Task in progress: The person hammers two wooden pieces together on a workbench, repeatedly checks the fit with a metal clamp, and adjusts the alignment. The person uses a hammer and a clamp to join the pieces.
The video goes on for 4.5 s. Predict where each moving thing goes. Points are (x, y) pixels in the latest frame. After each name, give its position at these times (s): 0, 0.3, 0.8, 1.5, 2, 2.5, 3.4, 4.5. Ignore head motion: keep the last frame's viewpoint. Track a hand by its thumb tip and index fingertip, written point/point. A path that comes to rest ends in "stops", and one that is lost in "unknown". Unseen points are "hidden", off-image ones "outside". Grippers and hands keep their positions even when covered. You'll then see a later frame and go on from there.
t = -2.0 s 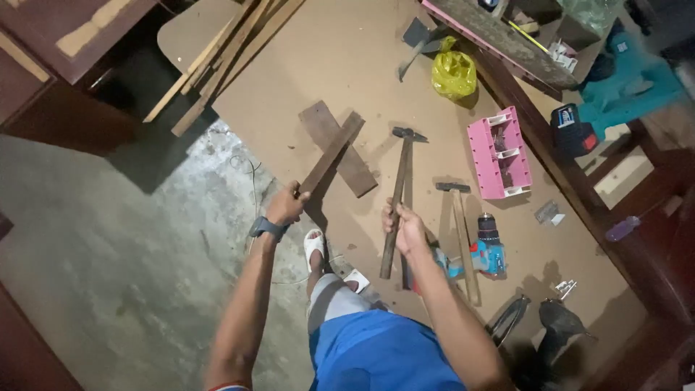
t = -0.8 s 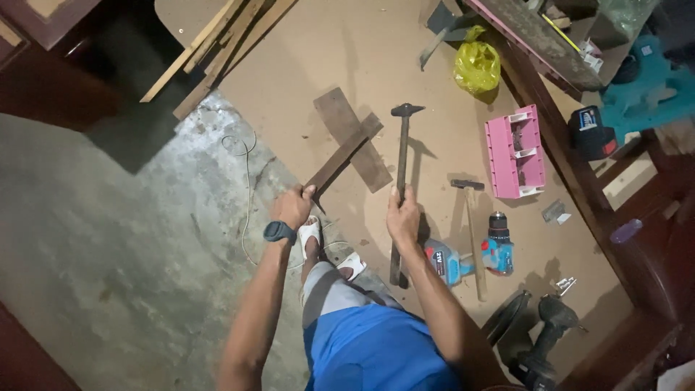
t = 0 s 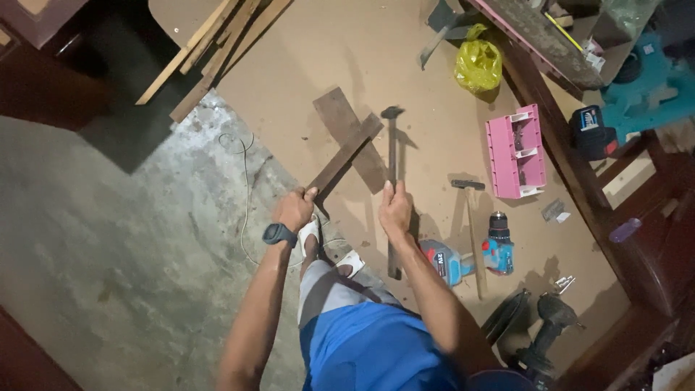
long narrow dark wooden strip: (335, 166) (331, 167) (335, 164) (338, 166) (339, 189) (355, 205) (345, 203) (304, 170)
large long-handled hammer: (393, 188) (384, 193) (401, 185) (408, 191) (411, 202) stops
long metal pincers: (506, 315) (506, 315) (506, 315) (506, 315) (506, 315) (506, 315) (506, 315) (522, 296)
left hand: (316, 187)/(306, 194) (313, 187)/(303, 195) (312, 187)/(302, 193) (314, 189)/(303, 197) (326, 218)/(321, 244) (334, 235)/(327, 266) (338, 212)/(347, 229) (301, 188)/(285, 213)
right hand: (387, 183)/(391, 184) (378, 182)/(388, 177) (396, 178)/(399, 184) (404, 183)/(409, 177) (406, 202)/(418, 190) (408, 133)/(404, 124) (401, 148)/(399, 145) (486, 298)/(505, 291)

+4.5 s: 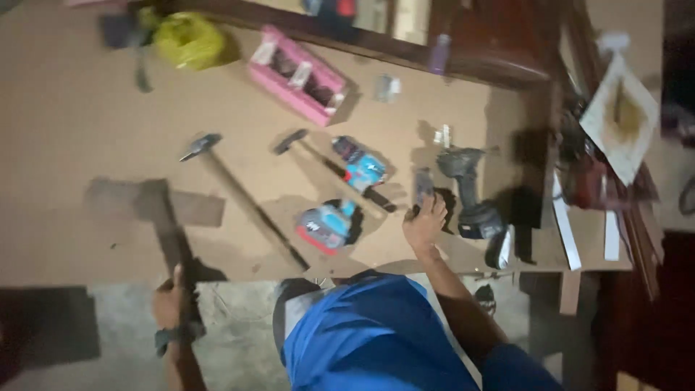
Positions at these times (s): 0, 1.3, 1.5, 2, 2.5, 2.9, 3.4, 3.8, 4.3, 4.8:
long narrow dark wooden strip: (174, 248) (200, 223) (190, 228) (156, 228) (167, 212) (172, 214) (173, 222) (176, 226) (185, 234) (151, 233)
long metal pincers: (424, 198) (202, 325) (161, 347) (106, 354) (146, 331) (195, 299) (223, 277) (232, 256) (242, 216) (199, 258)
left hand: (180, 266)/(192, 292) (218, 215)/(212, 206) (206, 209)/(207, 213) (177, 203)/(176, 222) (188, 197)/(182, 217) (192, 197)/(190, 213) (196, 200)/(194, 217) (201, 199)/(201, 201) (203, 205)/(188, 194) (185, 202)/(175, 216)
right hand: (417, 213)/(426, 196) (327, 279)/(243, 243) (321, 286)/(230, 247) (308, 288)/(209, 239) (314, 293)/(220, 240) (319, 293)/(230, 246) (322, 284)/(261, 256) (318, 271)/(277, 250) (288, 247)/(273, 228) (328, 248)/(246, 229)

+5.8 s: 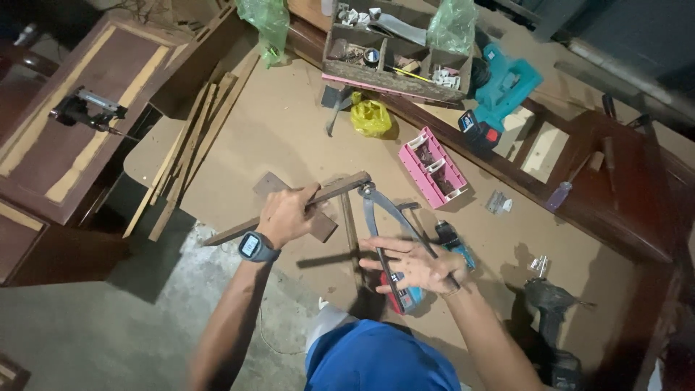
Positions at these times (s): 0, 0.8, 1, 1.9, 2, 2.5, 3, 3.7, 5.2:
long narrow dark wooden strip: (289, 209) (280, 198) (283, 195) (266, 203) (292, 197) (302, 253) (295, 279) (303, 272) (300, 261)
long metal pincers: (394, 234) (374, 222) (368, 226) (363, 228) (377, 223) (361, 232) (344, 254) (331, 301) (381, 274)
left hand: (316, 207)/(320, 190) (316, 187)/(300, 188) (317, 184)/(304, 185) (306, 185)/(290, 187) (306, 194)/(294, 193) (311, 233)/(308, 242) (301, 256)/(282, 251) (309, 241)/(298, 230) (333, 243)/(330, 239)
right hand: (434, 285)/(368, 241) (372, 242)/(359, 249) (358, 243)/(347, 245) (361, 229)/(347, 250) (374, 223)/(359, 246) (352, 229)/(354, 231) (333, 252)/(334, 252) (324, 313)/(319, 319) (392, 298)/(368, 254)

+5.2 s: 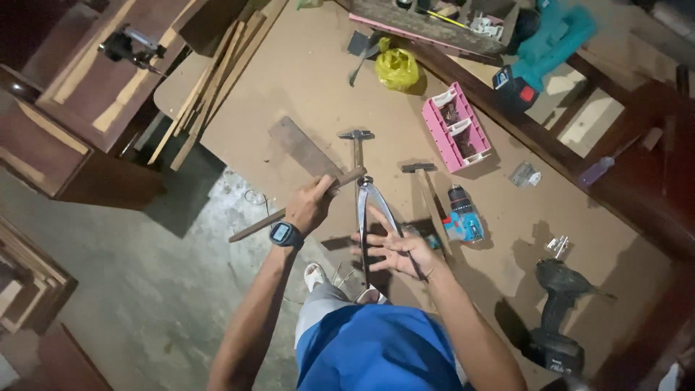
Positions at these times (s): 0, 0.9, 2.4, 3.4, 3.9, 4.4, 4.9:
long narrow dark wooden strip: (301, 204) (309, 200) (292, 157) (278, 176) (291, 192) (311, 201) (308, 197)
long metal pincers: (378, 226) (406, 229) (361, 187) (343, 192) (350, 202) (398, 191) (398, 168)
left hand: (336, 192)/(334, 187) (344, 191)/(353, 192) (310, 149)/(309, 142) (307, 159)/(297, 173) (315, 173)/(309, 182) (326, 181)/(321, 199) (324, 181)/(316, 188)
right hand: (385, 250)/(369, 205) (406, 265)/(385, 225) (355, 189)/(347, 193) (335, 195)/(333, 194) (343, 211)/(336, 213) (385, 202)/(381, 210) (361, 209)/(376, 192)

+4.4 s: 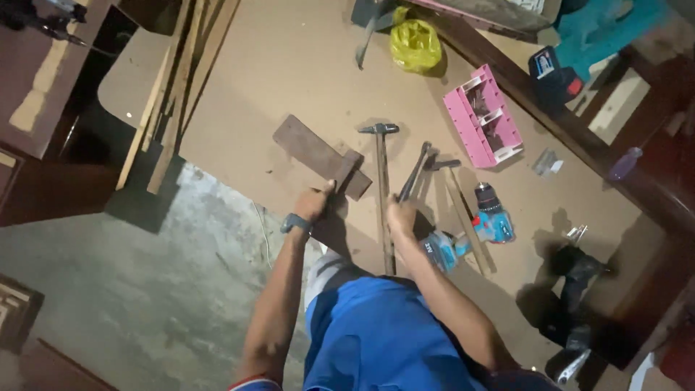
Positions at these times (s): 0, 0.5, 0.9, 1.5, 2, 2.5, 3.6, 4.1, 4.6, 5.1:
long narrow dark wooden strip: (319, 203) (317, 201) (312, 211) (302, 214) (305, 213) (302, 204) (309, 198) (309, 198) (311, 197) (310, 193)
large long-handled hammer: (384, 195) (384, 195) (397, 200) (382, 206) (379, 211) (379, 205) (380, 189) (383, 197) (376, 188) (380, 193)
long metal pincers: (410, 182) (418, 165) stops
left hand: (335, 182)/(327, 198) (336, 184)/(321, 187) (313, 180)/(313, 188) (304, 180)/(309, 195) (330, 184)/(312, 184) (310, 175)/(310, 179) (322, 161)/(320, 170) (322, 163)/(322, 173) (324, 159)/(323, 171) (326, 175)/(317, 176)
right hand: (396, 194)/(392, 203) (379, 212)/(393, 191) (387, 203)/(393, 198) (377, 202)/(370, 200) (374, 202)/(370, 200) (371, 202)/(369, 196) (377, 194)/(376, 192) (372, 190)/(382, 180) (366, 189)/(379, 177) (366, 182)/(376, 179)

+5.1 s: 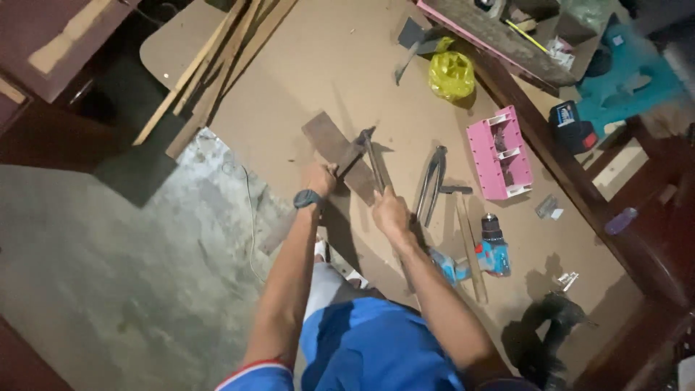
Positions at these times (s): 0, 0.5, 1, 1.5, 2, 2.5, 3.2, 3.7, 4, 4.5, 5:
large long-handled hammer: (389, 204) (402, 218) (384, 197) (384, 191) (381, 190) (387, 161) (399, 177) (397, 203) (385, 199) (381, 205) (383, 196)
left hand: (336, 178)/(326, 179) (335, 172)/(328, 154) (339, 170)/(334, 149) (339, 171)/(336, 149) (336, 173)/(336, 150) (336, 175)/(337, 149) (336, 177)/(336, 149) (335, 170)/(336, 155) (336, 167)/(336, 163) stops
right hand: (377, 191)/(386, 190) (397, 206)/(396, 211) (374, 196)/(378, 194) (369, 192)/(377, 189) (369, 186)/(374, 186) (371, 162)/(382, 162) (390, 172)/(397, 171) (387, 195)/(388, 194) (378, 197)/(387, 186) (370, 199)/(381, 188) (374, 197)/(377, 192)

